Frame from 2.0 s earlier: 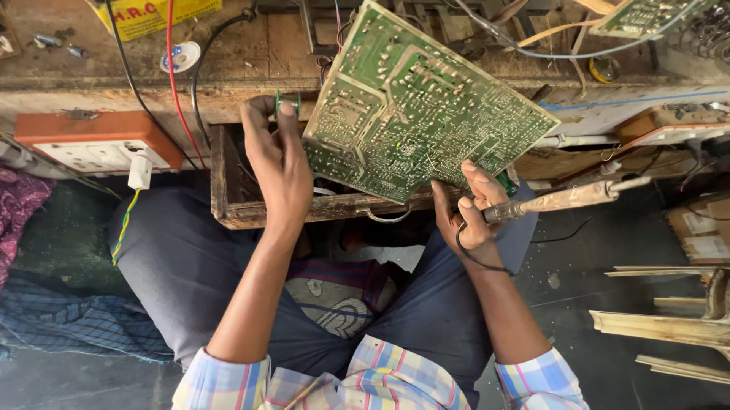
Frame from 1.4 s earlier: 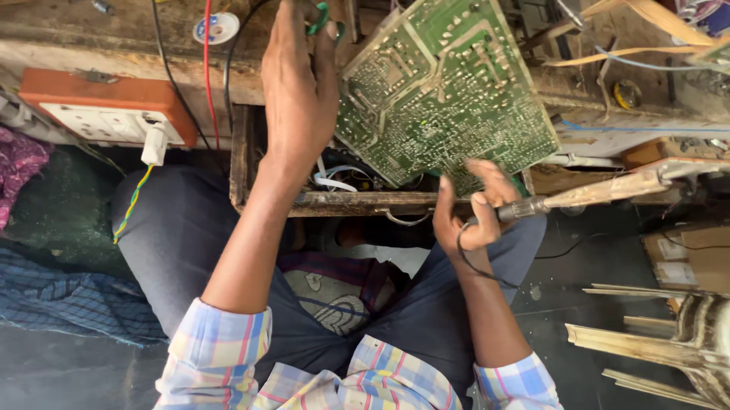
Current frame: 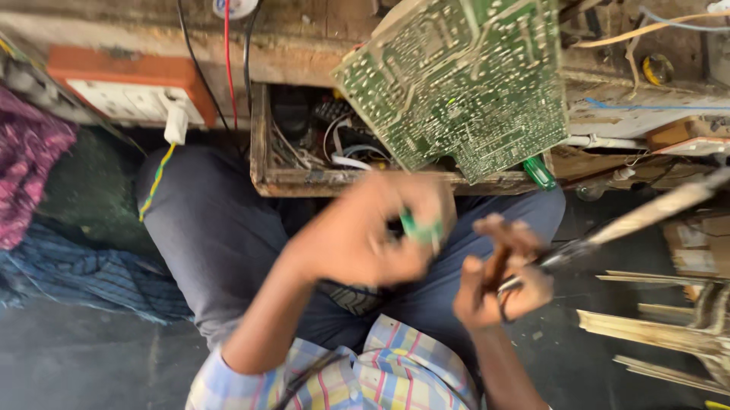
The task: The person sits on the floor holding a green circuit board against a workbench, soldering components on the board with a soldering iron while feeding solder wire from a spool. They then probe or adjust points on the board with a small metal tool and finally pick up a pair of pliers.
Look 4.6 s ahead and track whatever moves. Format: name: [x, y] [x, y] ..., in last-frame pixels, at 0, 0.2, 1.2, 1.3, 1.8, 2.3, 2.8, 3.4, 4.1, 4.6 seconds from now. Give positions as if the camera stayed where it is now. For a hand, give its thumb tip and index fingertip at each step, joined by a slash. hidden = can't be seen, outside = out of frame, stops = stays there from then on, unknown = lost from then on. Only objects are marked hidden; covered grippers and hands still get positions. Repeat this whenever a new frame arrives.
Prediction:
soldering iron with black handle: [602, 237] [525, 247] [552, 219] [560, 216] [574, 219] [523, 190] [520, 188] [516, 185] stops
green solder wire spool: [420, 231] [443, 275] [498, 214] [510, 207] [436, 110] [442, 120] stops
left hand: [426, 237]/[406, 223] [449, 294]/[433, 281] [490, 232]/[528, 200] [497, 224]/[537, 190] [441, 117]/[448, 79] [438, 134]/[453, 93] stops
right hand: [473, 258]/[514, 257] [456, 280]/[471, 280] [502, 251]/[525, 258] [511, 251]/[533, 253] [601, 268]/[598, 233] [553, 223]/[550, 200] [557, 219]/[541, 197] [556, 218]/[539, 196] stops

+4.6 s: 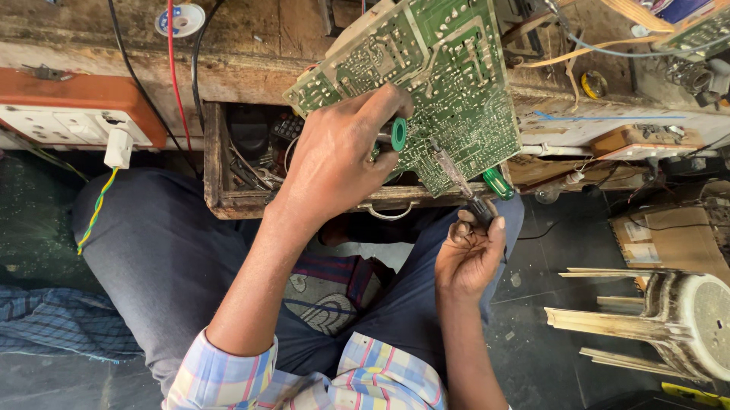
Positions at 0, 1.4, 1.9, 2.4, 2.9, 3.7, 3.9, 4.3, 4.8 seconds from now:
right hand: [505, 224]/[488, 203] [492, 226]/[479, 203] [489, 226]/[477, 203] [489, 227]/[478, 205] [490, 227]/[478, 205] [510, 221]/[496, 198] stops

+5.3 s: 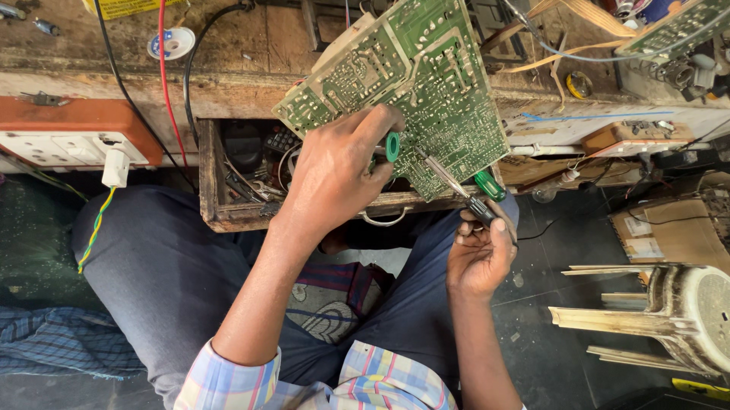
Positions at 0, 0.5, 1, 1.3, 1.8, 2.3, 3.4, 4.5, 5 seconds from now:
green solder wire spool: [387, 148] [386, 149] [383, 146] [384, 145] [392, 148] [393, 149] [266, 98] [372, 180] [362, 174]
left hand: [383, 158]/[393, 125] [385, 159]/[394, 125] [381, 158]/[387, 124] [384, 155]/[387, 123] [388, 161]/[396, 128] [390, 162]/[397, 128] [296, 99]/[265, 76] [384, 180]/[366, 170] [378, 173]/[356, 164]
right hand: [503, 223]/[491, 201] [503, 222]/[490, 200] [503, 223]/[491, 200] [504, 221]/[491, 199] [518, 215]/[504, 195] [517, 217]/[503, 197] [515, 223]/[500, 205] stops

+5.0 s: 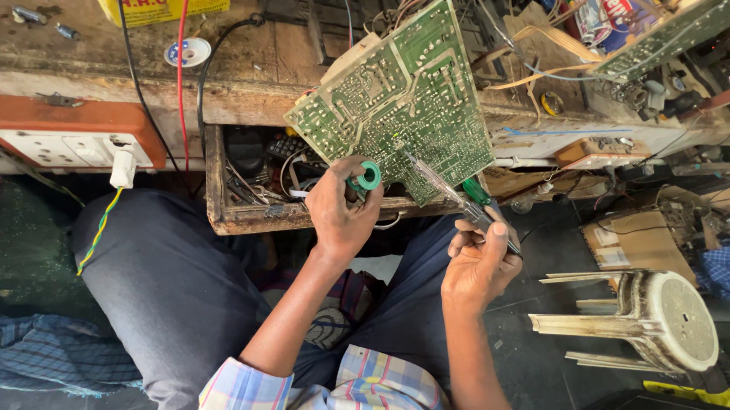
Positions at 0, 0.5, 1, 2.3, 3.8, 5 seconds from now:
green solder wire spool: [363, 178] [364, 179] [374, 179] [380, 170] [362, 164] [377, 168]
left hand: [376, 178]/[358, 168] [377, 177]/[358, 170] [385, 179]/[370, 163] [389, 174]/[378, 156] [371, 165]/[356, 148] [384, 173]/[375, 154]

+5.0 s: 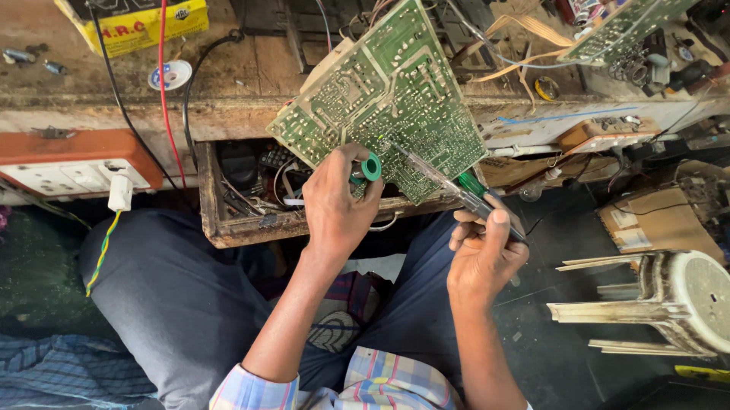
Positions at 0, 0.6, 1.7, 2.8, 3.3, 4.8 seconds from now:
soldering iron with black handle: [459, 192] [470, 180] [464, 182] [462, 182] [463, 183] [461, 189]
green solder wire spool: [366, 170] [376, 177] [380, 173] [380, 174] [379, 173] [326, 189]
left hand: [374, 174]/[362, 156] [387, 175]/[367, 166] [390, 173]/[374, 170] [390, 171]/[374, 165] [391, 170]/[375, 166] [343, 177]/[311, 184]
right hand: [502, 212]/[486, 197] [518, 193]/[498, 188] [510, 196]/[489, 189] [510, 196]/[489, 192] [513, 197]/[489, 190] [508, 208]/[487, 196]

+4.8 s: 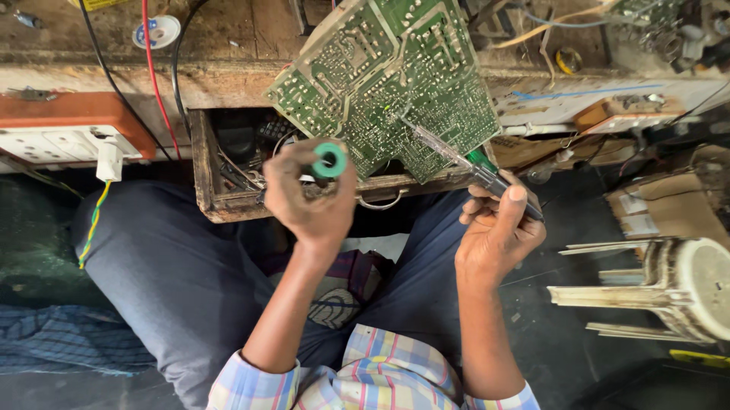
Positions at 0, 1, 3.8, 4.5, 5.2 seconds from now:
soldering iron with black handle: [470, 166] [460, 170] [513, 237] [496, 195] [426, 197]
green solder wire spool: [326, 163] [274, 156] hidden [339, 95] [347, 104]
left hand: [344, 151]/[310, 157] [290, 141]/[255, 148] [449, 161]/[474, 102] [343, 101]/[359, 67] [349, 113]/[370, 78]
right hand: [519, 187]/[498, 175] [504, 190]/[487, 175] [510, 246]/[547, 203] [527, 255]/[524, 218] [462, 237]/[445, 213]

